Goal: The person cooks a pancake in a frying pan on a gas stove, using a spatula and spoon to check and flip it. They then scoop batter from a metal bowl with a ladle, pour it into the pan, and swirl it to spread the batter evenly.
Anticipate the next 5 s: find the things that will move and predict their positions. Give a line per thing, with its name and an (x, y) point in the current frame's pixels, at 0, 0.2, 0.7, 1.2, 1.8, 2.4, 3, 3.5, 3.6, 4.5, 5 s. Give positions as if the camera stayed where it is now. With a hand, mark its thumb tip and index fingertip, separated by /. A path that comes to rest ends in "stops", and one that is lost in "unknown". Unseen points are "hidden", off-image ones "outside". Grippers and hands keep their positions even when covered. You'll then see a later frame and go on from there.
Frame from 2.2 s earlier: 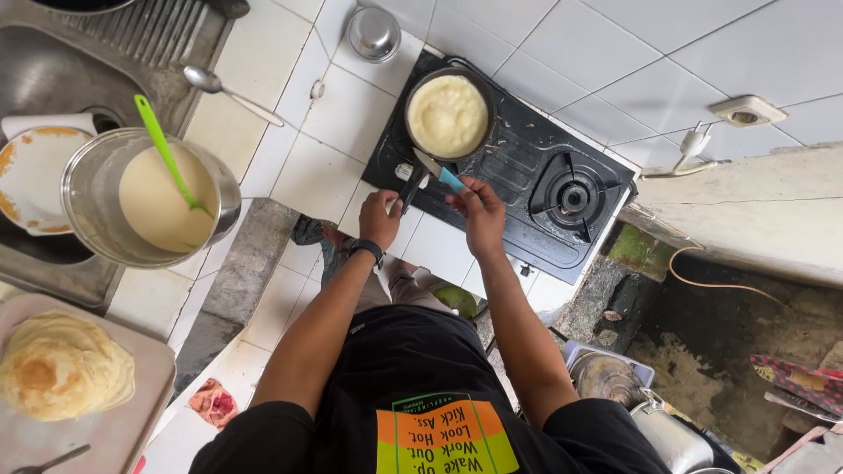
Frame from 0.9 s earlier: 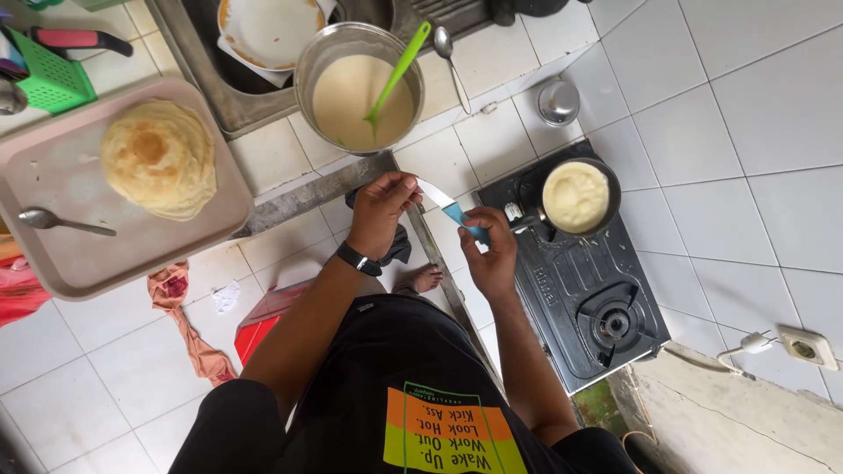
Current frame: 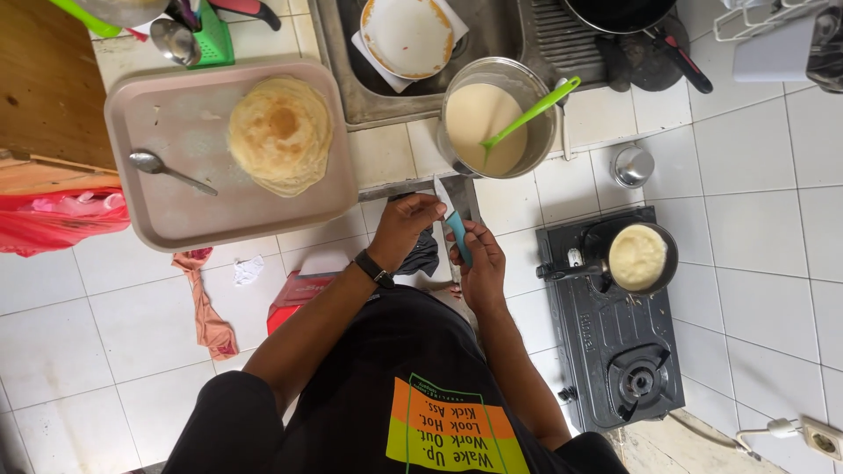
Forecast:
knife with light blue handle: (453, 220) (439, 222) (473, 248) (538, 290) (684, 300) (691, 237) (687, 232) (688, 233) (689, 234) (693, 241) (692, 246)
left hand: (446, 205)/(446, 201) (430, 198)/(431, 201) (442, 195)/(441, 200) (503, 256)/(498, 250) (556, 292)/(545, 285) (561, 294)/(564, 287) stops
right hand: (469, 237)/(461, 226) (457, 242)/(450, 231) (488, 265)/(481, 254) (533, 306)/(541, 296) (695, 314)/(698, 304) (702, 240)/(692, 235) (703, 239)/(691, 232) (708, 235)/(699, 236) (708, 237)/(699, 237) (714, 250)/(706, 248) (718, 256)/(708, 253)

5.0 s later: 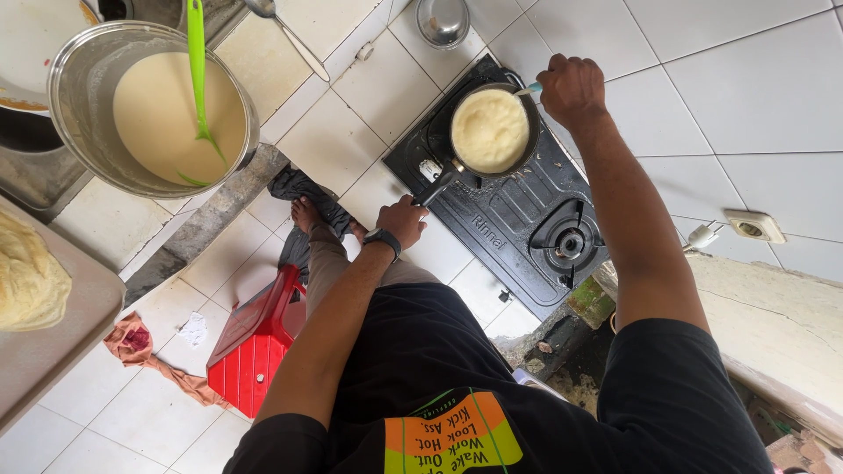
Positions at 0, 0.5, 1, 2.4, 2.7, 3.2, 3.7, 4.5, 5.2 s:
knife with light blue handle: (529, 90) (533, 95) (538, 105) (537, 155) (528, 166) (509, 176) (490, 180) (469, 173) (459, 153)
right hand: (561, 87)/(550, 89) (563, 94)/(557, 100) (559, 103)/(560, 105) (546, 155)/(551, 149) (531, 164)/(541, 160) (515, 177)/(521, 176) (503, 186)/(501, 191) (466, 187)/(472, 176) (456, 172)/(463, 152)

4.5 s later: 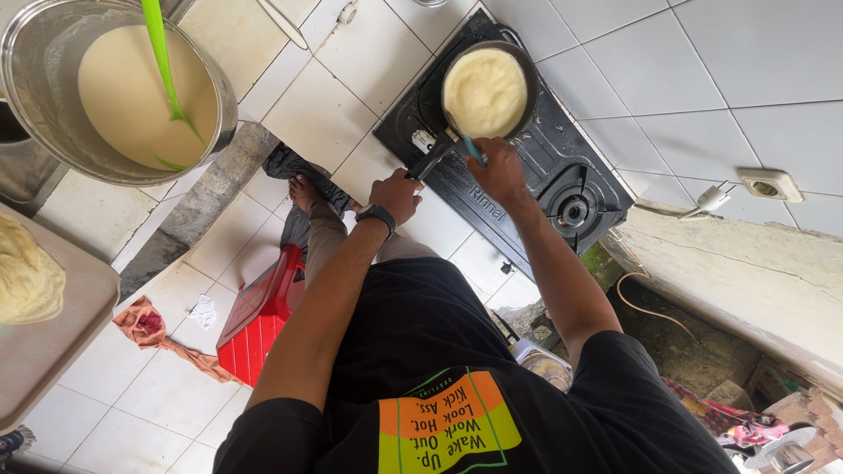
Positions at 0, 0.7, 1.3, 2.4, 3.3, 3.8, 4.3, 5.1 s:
knife with light blue handle: (468, 141) (456, 119) (461, 96) (481, 40) (523, 45) (539, 66) (546, 83) (544, 91)
right hand: (465, 157)/(471, 144) (454, 141)/(460, 119) (459, 110)/(455, 91) (482, 37)/(485, 25) (528, 22)/(538, 23) (554, 38)/(564, 47) (564, 54)/(573, 66) (567, 63)/(572, 79)

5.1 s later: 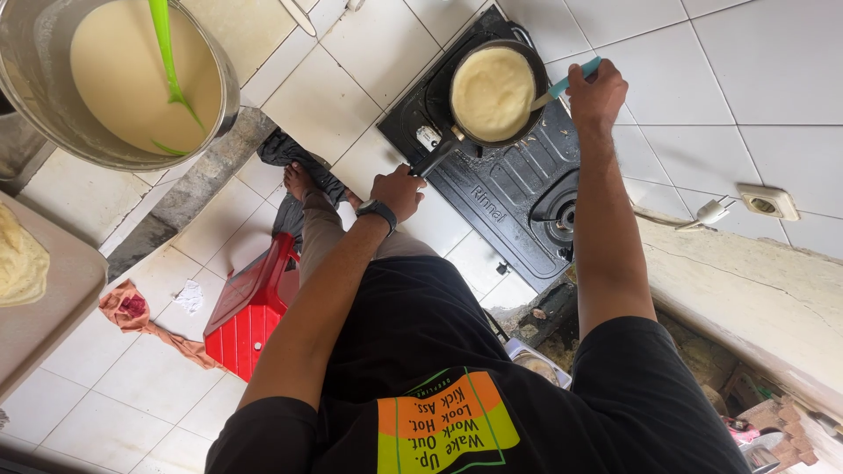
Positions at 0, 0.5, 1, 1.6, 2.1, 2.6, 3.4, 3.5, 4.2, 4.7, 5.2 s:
knife with light blue handle: (553, 92) (542, 113) (535, 127) (514, 140) (494, 146) (469, 138) (452, 112) (451, 108) (455, 78) (469, 56) (500, 11)
right hand: (578, 66)/(582, 82) (568, 87)/(573, 92) (561, 114)/(563, 115) (532, 143)/(542, 140) (509, 156)/(516, 152) (475, 162)/(478, 151) (446, 141)/(444, 121) (443, 137)/(436, 122) (430, 97)/(437, 83) (452, 62)/(464, 47) (506, 17)/outside

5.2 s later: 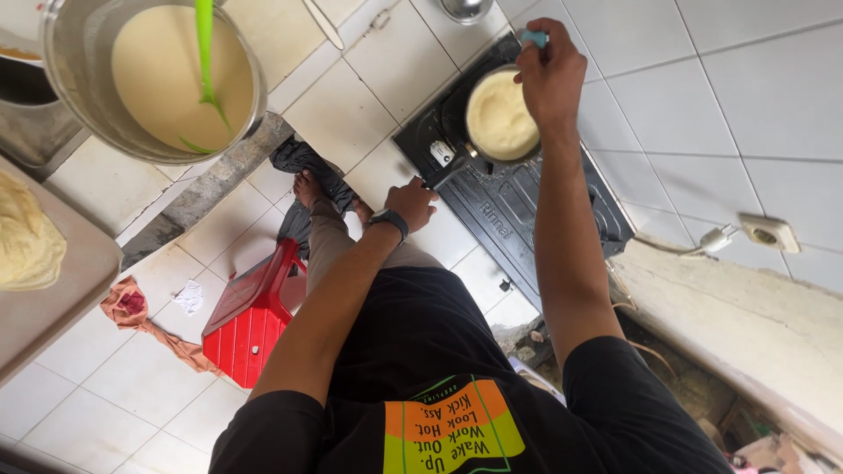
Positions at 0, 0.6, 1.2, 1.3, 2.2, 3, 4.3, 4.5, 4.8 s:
knife with light blue handle: (526, 39) (279, 23) (267, 15) stops
metal spoon: (315, 12) (315, 12) (315, 12) outside (538, 120) (521, 154) (493, 150) stops
left hand: (434, 208)/(437, 199) (435, 210)/(430, 205) (427, 211)/(425, 211) (428, 208)/(425, 207) (441, 210)/(441, 200) stops
right hand: (533, 46)/(527, 29) (307, 65)/(292, 45) (301, 34)/(306, 29) (311, 12)/(312, 2) (566, 127)/(560, 118) (547, 159)/(538, 152) (506, 165)/(501, 154) (517, 161)/(510, 152) (514, 159)/(507, 147)

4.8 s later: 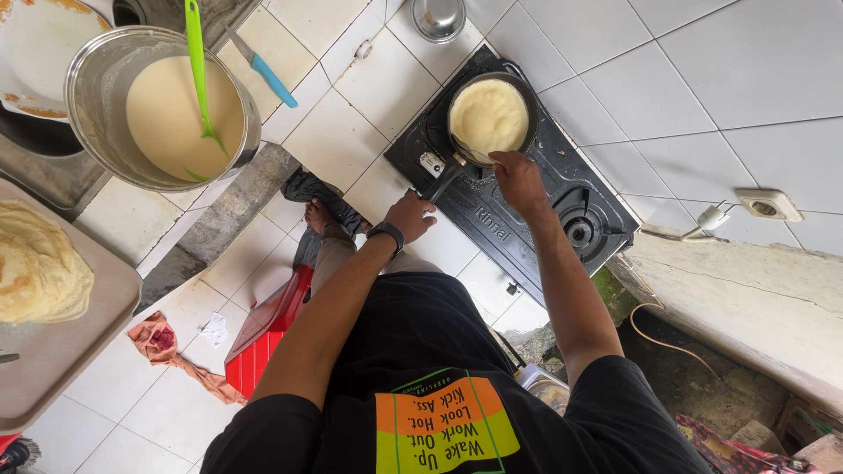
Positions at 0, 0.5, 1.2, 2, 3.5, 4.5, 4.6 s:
metal spoon: (483, 158) (483, 161) (463, 146) (453, 101) (486, 61) (524, 83) (529, 89)
right hand: (495, 163)/(486, 153) (497, 172)/(488, 160) (455, 162)/(452, 154) (450, 108)/(445, 96) (476, 65)/(485, 60) (519, 68)/(530, 78) (528, 72)/(535, 80)

